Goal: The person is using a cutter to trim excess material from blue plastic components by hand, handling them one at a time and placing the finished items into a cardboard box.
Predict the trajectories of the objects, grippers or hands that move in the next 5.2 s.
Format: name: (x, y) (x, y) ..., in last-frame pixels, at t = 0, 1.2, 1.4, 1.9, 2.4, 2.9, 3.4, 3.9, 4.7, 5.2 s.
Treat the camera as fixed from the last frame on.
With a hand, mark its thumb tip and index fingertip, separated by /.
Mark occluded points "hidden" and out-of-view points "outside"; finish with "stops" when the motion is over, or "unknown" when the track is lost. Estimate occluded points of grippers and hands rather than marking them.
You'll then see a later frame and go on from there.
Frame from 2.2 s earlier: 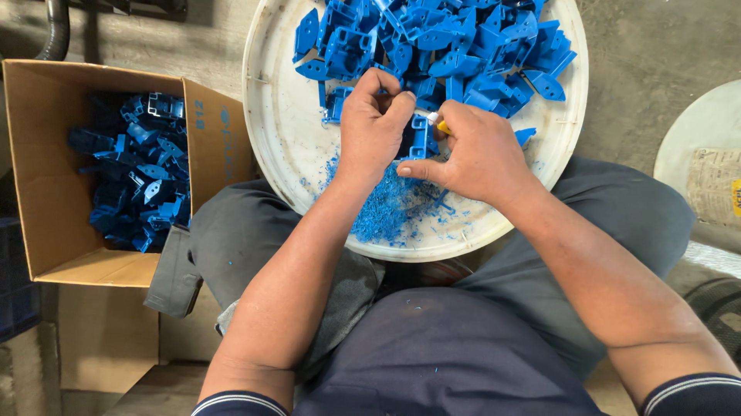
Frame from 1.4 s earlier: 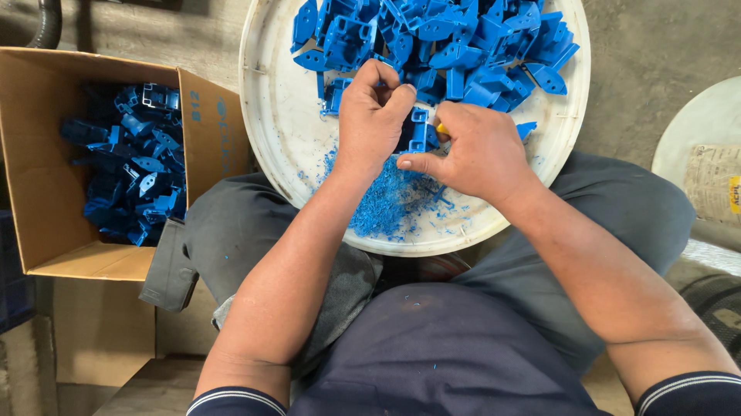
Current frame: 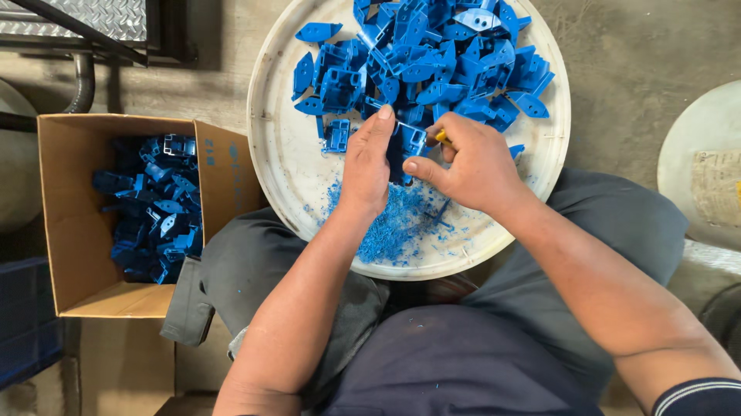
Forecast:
yellow utility cutter: (442, 136) (434, 150) (431, 164) (436, 141) (430, 146) (427, 155) (435, 144) (435, 146) (432, 154) (432, 157)
left hand: (384, 111)/(402, 129) (394, 115)/(404, 136) (387, 114)/(392, 144) (366, 112)/(394, 134) (370, 112)/(395, 133) (378, 109)/(388, 139) (380, 111)/(396, 130) (401, 129)/(391, 131) (403, 137)/(391, 131) (403, 127)/(388, 128)
right hand: (405, 171)/(435, 142) (400, 173)/(437, 155) (402, 176)/(434, 177) (402, 171)/(434, 139) (403, 170)/(431, 145) (398, 171)/(427, 157) (401, 165)/(429, 145) (399, 168)/(435, 153) (401, 167)/(435, 161) (401, 164)/(435, 166)

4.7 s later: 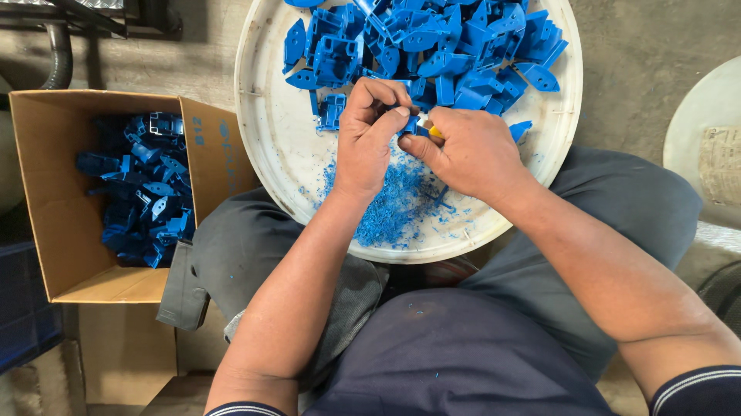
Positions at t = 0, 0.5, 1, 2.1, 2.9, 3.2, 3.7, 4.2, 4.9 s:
yellow utility cutter: (435, 133) (435, 136) (436, 118) (429, 124) (426, 132) stops
left hand: (404, 114)/(391, 108) (404, 103)/(388, 104) (395, 91)/(398, 107) (403, 94)/(399, 112) (405, 93)/(399, 113) (400, 88)/(395, 111) stops
right hand: (401, 147)/(438, 140) (401, 144)/(438, 146) (396, 179)/(428, 121) (394, 180)/(431, 128) (395, 175)/(435, 138) (392, 172)/(429, 138) (392, 174)/(430, 132) stops

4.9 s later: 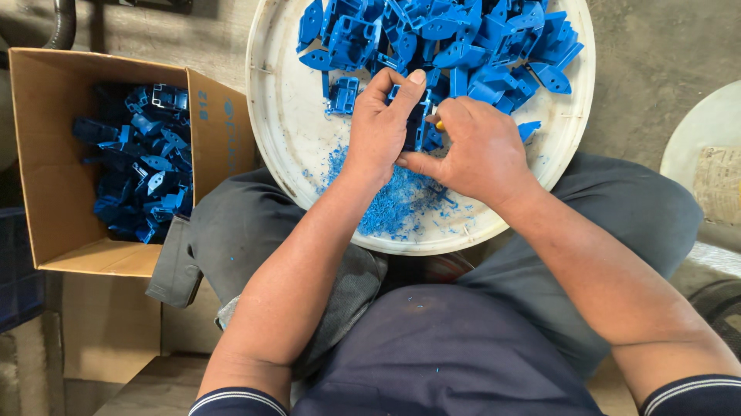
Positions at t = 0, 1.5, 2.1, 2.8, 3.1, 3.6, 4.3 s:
yellow utility cutter: (440, 125) (450, 121) (447, 131) (445, 126) (446, 128) (450, 104) (434, 102)
blue plastic component: (418, 122) (414, 105) (417, 105) (415, 103) (415, 104) (414, 108) (420, 123)
left hand: (419, 76)/(411, 101) (386, 71)/(392, 78) (388, 74)/(393, 79) (384, 70)/(391, 81) (384, 71)/(392, 83) (394, 72)/(396, 77) (412, 79)/(410, 98)
right hand: (403, 163)/(441, 126) (413, 143)/(450, 135) (415, 136)/(443, 139) (413, 134)/(445, 137) (415, 132)/(444, 140) (454, 100)/(452, 114) (441, 97)/(451, 100)

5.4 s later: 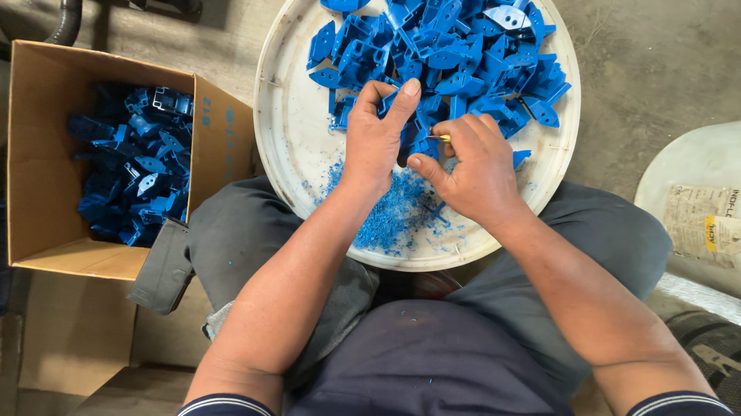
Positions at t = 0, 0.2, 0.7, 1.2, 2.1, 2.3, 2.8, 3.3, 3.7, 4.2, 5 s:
left hand: (412, 86)/(404, 102) (413, 86)/(402, 104) (417, 86)/(402, 107) (419, 85)/(404, 107) (415, 86)/(401, 108) (415, 86)/(402, 108) (415, 86)/(399, 110) (415, 86)/(400, 109) (415, 86)/(400, 109) (419, 86)/(402, 109) (431, 95)/(409, 115)
right hand: (406, 165)/(435, 136) (408, 163)/(435, 136) (408, 162)/(438, 137) (408, 161)/(437, 141) (409, 160)/(438, 137) (410, 161)/(439, 140) (408, 162)/(439, 140) (408, 161)/(439, 141) (408, 161)/(439, 141) (408, 161)/(439, 138) (407, 174)/(448, 159)

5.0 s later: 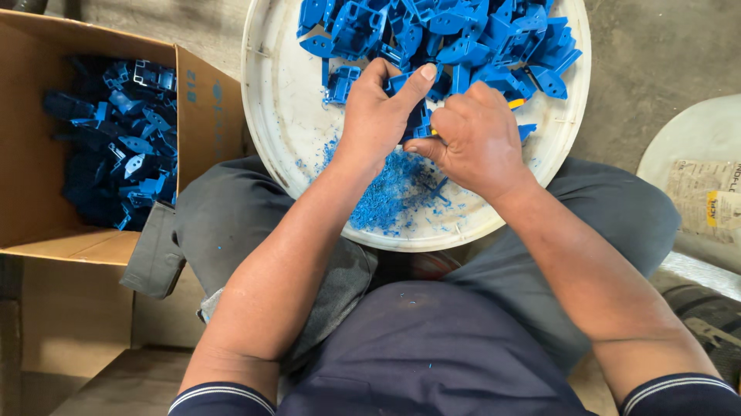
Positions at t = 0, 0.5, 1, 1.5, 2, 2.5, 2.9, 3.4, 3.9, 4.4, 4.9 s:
yellow utility cutter: (452, 125) (441, 129) (466, 122) (460, 154) (469, 165) (411, 213) (417, 206) (418, 210) (412, 169) stops
blue plastic component: (415, 113) (420, 116) (427, 111) (429, 127) (370, 129) (379, 142) (393, 154) stops
left hand: (430, 68)/(407, 90) (429, 69)/(416, 88) (432, 79)/(422, 89) (394, 111)/(394, 105) (353, 98)/(357, 111) (378, 114)/(367, 118) (391, 129)/(380, 133) (389, 126)/(377, 132) stops
right hand: (405, 155)/(448, 139) (400, 158)/(447, 136) (433, 139)/(455, 120) (444, 134)/(439, 141) (466, 148)/(454, 126) (407, 193)/(388, 178) (404, 187)/(387, 178) (403, 188)/(385, 184) (414, 182)/(407, 163) (414, 183)/(408, 163) (413, 179)/(412, 178)

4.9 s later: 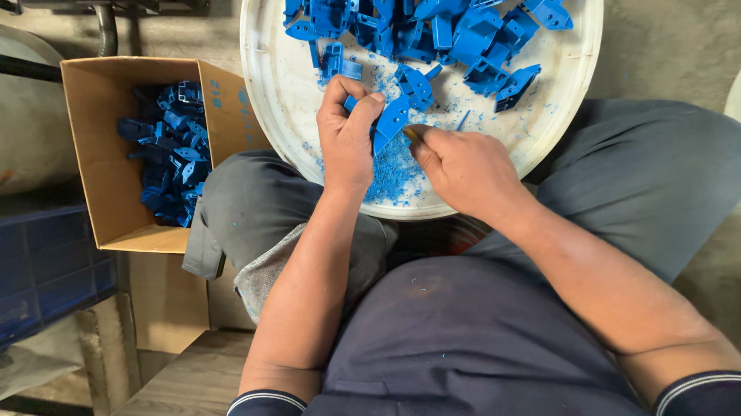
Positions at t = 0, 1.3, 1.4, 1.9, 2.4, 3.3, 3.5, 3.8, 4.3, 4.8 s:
yellow utility cutter: (413, 136) (422, 130) (419, 145) (411, 150) (415, 155) (416, 151) (410, 165) (417, 164) (438, 133) (437, 102)
blue plastic component: (388, 121) (385, 109) (382, 110) (390, 121) (389, 123) (389, 128) (392, 130) (392, 124) (379, 97) (406, 93)
left hand: (377, 96)/(365, 108) (374, 80)/(371, 82) (376, 83)/(366, 89) (386, 98)/(374, 102) (383, 97)/(373, 102) (386, 102)/(376, 105) (386, 103)/(377, 105) (386, 101)/(378, 103) (379, 94)/(372, 97) (393, 92)/(394, 65)
right hand: (414, 148)/(418, 147) (425, 146)/(415, 144) (420, 157)/(423, 158) (412, 161)/(421, 176) (412, 167)/(417, 168) (415, 166)/(425, 165) (412, 178)/(420, 179) (411, 176)/(415, 167) (436, 148)/(444, 140) (425, 122)/(433, 131)

